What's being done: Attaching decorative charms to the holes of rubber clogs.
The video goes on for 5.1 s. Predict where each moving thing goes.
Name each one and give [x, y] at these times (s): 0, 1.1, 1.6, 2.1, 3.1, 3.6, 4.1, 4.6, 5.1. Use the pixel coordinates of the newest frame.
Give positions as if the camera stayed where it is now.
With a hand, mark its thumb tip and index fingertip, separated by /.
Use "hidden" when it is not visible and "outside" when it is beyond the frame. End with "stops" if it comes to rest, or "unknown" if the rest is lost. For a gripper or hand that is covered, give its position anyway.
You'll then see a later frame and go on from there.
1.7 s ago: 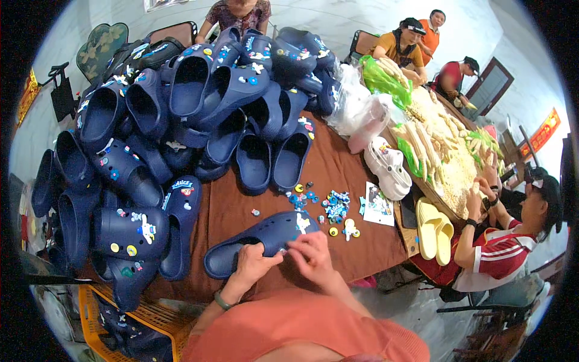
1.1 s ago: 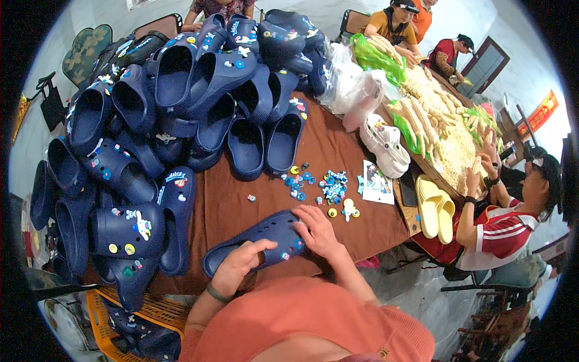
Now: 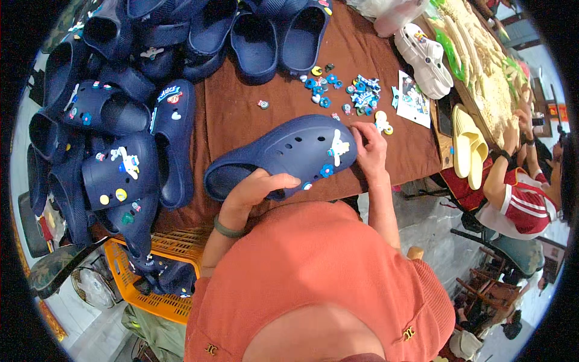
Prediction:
navy rubber clog: [282, 156] [279, 159] [280, 166] [268, 176] [275, 157] [274, 158] [269, 159] [270, 156] [279, 155]
blue lettered banner charm: hidden [366, 105] [355, 101] [287, 178] hidden hidden [272, 140] [285, 138] [285, 138]
left hand: [296, 180]/[302, 158] [296, 179]/[303, 156] [303, 208]/[311, 174] [305, 213]/[313, 187] [287, 157]/[296, 162] [284, 156]/[294, 159] [278, 158]/[288, 156] [274, 148]/[283, 154] [233, 152]/[216, 137]
right hand: [355, 130]/[355, 125] [366, 107]/[374, 101] [358, 103]/[358, 95] [309, 167]/[305, 160] [285, 139]/[288, 131] [278, 138]/[283, 132] [282, 138]/[281, 128] [288, 126]/[284, 121] [325, 85]/[324, 82]

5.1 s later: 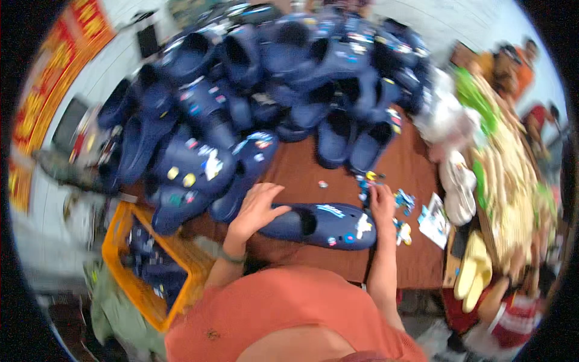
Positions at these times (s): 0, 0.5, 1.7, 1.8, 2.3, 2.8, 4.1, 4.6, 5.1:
navy rubber clog: [317, 225] [320, 225] [253, 24] [255, 40] stops
navy rubber clog: [288, 45] [288, 45] [288, 45] [288, 45] [288, 45] [288, 45] [350, 172] [315, 213] [315, 214]
navy rubber clog: [331, 62] [331, 62] [331, 62] [331, 62] [331, 62] [331, 62] [331, 62] [331, 62] [314, 106]
left hand: [286, 206]/[279, 189] [285, 210]/[283, 206] [265, 27]/[252, 19] [301, 48]/[295, 35] [323, 203]/[327, 179] [343, 169]/[343, 142] [333, 175]/[338, 168] [314, 234]/[308, 231] [335, 148]/[296, 117]
right hand: [372, 187]/[372, 185] [373, 185]/[373, 183] [363, 190]/[365, 188] [360, 190]/[363, 187] [363, 187]/[366, 186] [364, 190]/[365, 188] [368, 194]/[369, 189] [371, 183]/[366, 183] [364, 184]/[362, 188]

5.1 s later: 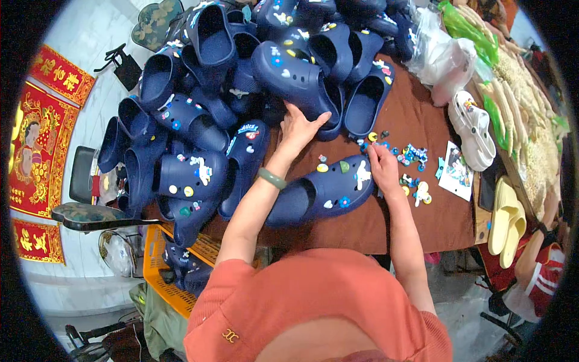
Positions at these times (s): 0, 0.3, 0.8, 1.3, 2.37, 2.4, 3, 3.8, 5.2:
navy rubber clog: [294, 81] [299, 70] [311, 22] hidden hidden hidden hidden hidden [314, 31]
white bunny charm: [362, 175] [362, 175] [362, 175] [362, 175] [362, 175] [361, 175] [364, 146] [388, 170] [388, 170]
left hand: [329, 116]/[281, 96] [308, 106]/[284, 87] [302, 37]/[298, 31] [311, 113]/[310, 107] [330, 187]/[337, 188] [329, 187]/[337, 188] [328, 187]/[334, 186] [320, 210]/[310, 205] outside
right hand: [370, 148]/[370, 152] [368, 148]/[369, 152] [367, 150]/[368, 153] [388, 135]/[384, 140] [357, 185]/[351, 160] [356, 185]/[351, 159] [363, 149]/[364, 145] [346, 183]/[346, 168] [348, 187]/[350, 170]

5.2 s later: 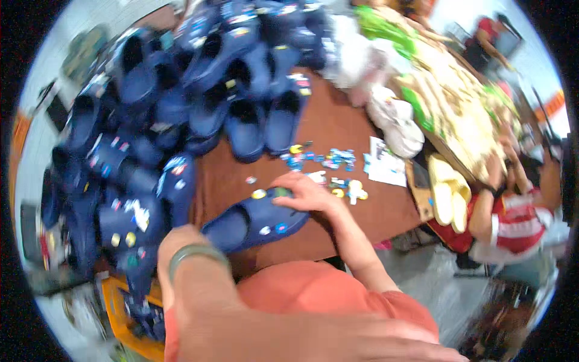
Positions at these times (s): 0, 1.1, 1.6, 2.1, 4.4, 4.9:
left hand: outside [165, 101]/[390, 113] [161, 106]/[360, 110] [174, 192]/[483, 328] unknown

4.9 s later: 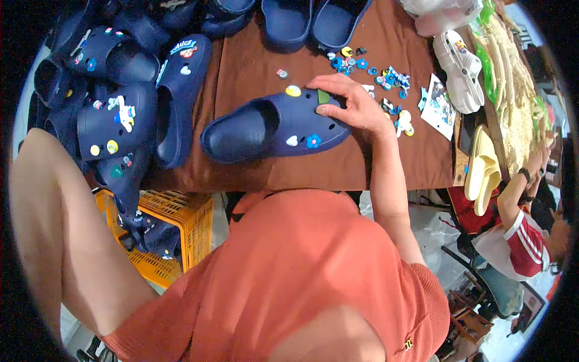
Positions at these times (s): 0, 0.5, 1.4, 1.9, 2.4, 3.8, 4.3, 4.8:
navy rubber clog: [276, 125] [267, 128] [273, 124] [269, 124] [268, 125] [262, 97] [262, 96] [265, 93]
green half-round charm: [323, 97] hidden hidden [306, 90] hidden hidden hidden [346, 106]
yellow oval charm: [293, 91] [293, 91] [299, 94] [302, 101] [306, 108] hidden hidden hidden
white heart charm: [291, 140] [291, 140] [291, 140] [291, 140] [291, 140] [291, 140] [291, 140] [324, 105]
right hand: [319, 112]/[314, 86] [308, 93]/[306, 86] [298, 95]/[296, 85] [289, 87]/[303, 85] [290, 101]/[309, 102] [326, 72]/[320, 63] [278, 121]/[297, 95] [277, 102]/[292, 104]

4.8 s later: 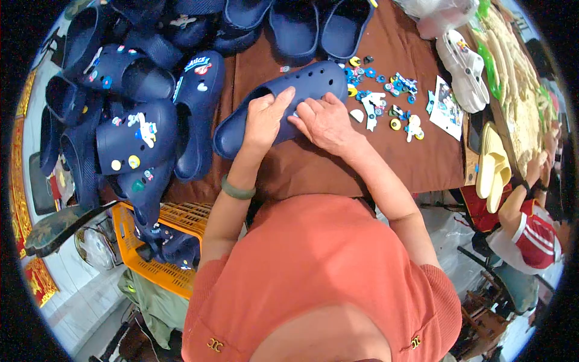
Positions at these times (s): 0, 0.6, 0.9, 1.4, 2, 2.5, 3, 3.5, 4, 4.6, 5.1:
navy rubber clog: [280, 107] [288, 106] [286, 126] [282, 129] [280, 131] [277, 132] [279, 130] [282, 130] [286, 127] stops
white bunny charm: [372, 105] [372, 105] [372, 105] [377, 92] [331, 115] [335, 114] [334, 113] [335, 113] [337, 116] [340, 113] [334, 112]
white heart charm: [335, 117] [366, 81] hidden hidden hidden hidden hidden hidden hidden hidden hidden
left hand: [288, 90]/[289, 109] [297, 107]/[303, 99] [290, 134]/[297, 123] [294, 135]/[302, 127] [303, 138]/[310, 125] [305, 139]/[316, 122] [304, 138]/[314, 126] [305, 139]/[309, 131] [296, 134]/[302, 121] stops
right hand: [292, 115]/[306, 117] [363, 80]/[372, 75] [375, 108]/[381, 93] [382, 88]/[382, 87] [349, 126]/[350, 113] [342, 120]/[346, 105] [336, 119]/[344, 105] [331, 117]/[334, 90] [333, 116]/[336, 98] [338, 118]/[343, 91] [350, 113]/[356, 97]

